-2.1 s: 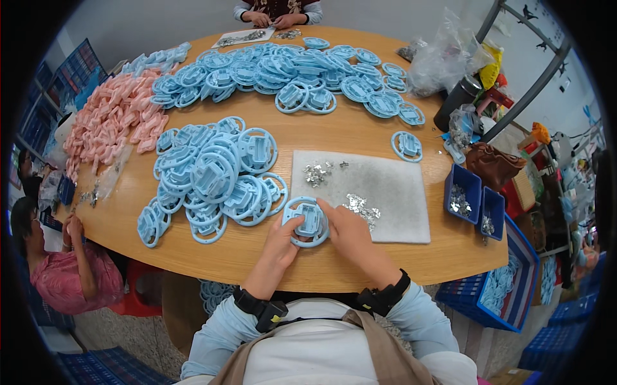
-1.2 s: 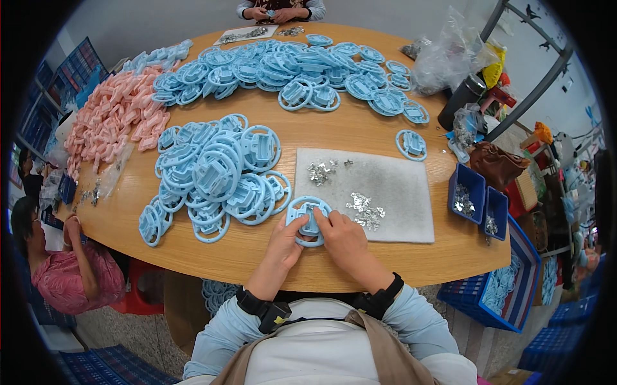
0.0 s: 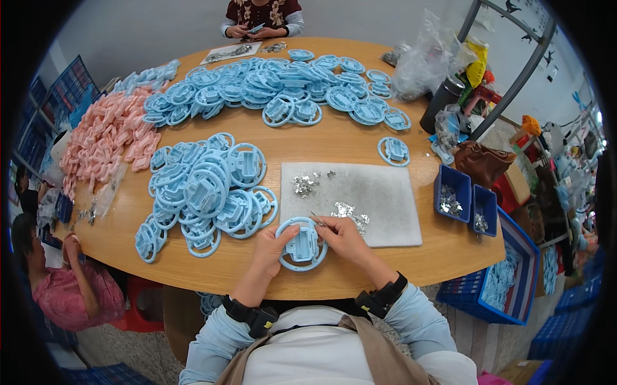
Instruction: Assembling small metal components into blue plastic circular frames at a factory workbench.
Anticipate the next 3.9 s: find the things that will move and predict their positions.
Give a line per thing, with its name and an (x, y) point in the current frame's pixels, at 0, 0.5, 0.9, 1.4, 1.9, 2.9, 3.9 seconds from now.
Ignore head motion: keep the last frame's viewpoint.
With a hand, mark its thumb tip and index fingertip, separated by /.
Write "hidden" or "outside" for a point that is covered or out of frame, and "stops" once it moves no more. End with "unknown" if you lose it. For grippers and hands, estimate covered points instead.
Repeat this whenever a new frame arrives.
thin metal pick tool: (319, 221) (333, 169) (324, 174) (328, 181) (321, 193) (332, 189) (469, 178)
right hand: (317, 228)/(310, 219) (339, 175)/(337, 170) (327, 183)/(327, 175) (327, 188)/(325, 186) (318, 207)/(318, 206) (326, 199)/(327, 191) (462, 177)/(463, 173)

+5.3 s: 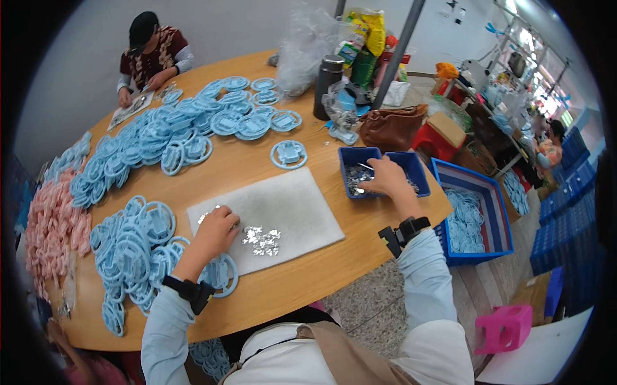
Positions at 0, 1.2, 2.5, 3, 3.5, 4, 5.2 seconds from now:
blue plastic circular frame: (216, 275) (216, 275) (217, 274) (217, 274) (229, 273) stops
thin metal pick tool: (366, 167) (378, 151) (261, 215) (238, 245) (244, 241) hidden hidden
left hand: (235, 231)/(236, 223) (257, 236)/(251, 218) (227, 288)/(211, 253) (225, 292)/(209, 256) (239, 287)/(220, 258) (222, 255)/(225, 252) (242, 284)/(220, 258)
right hand: (364, 185)/(372, 163) (372, 162)/(372, 161) (263, 218)/(261, 212) (246, 242)/(244, 240) (245, 245)/(245, 243) (227, 252)/(226, 248) (233, 266)/(231, 253)

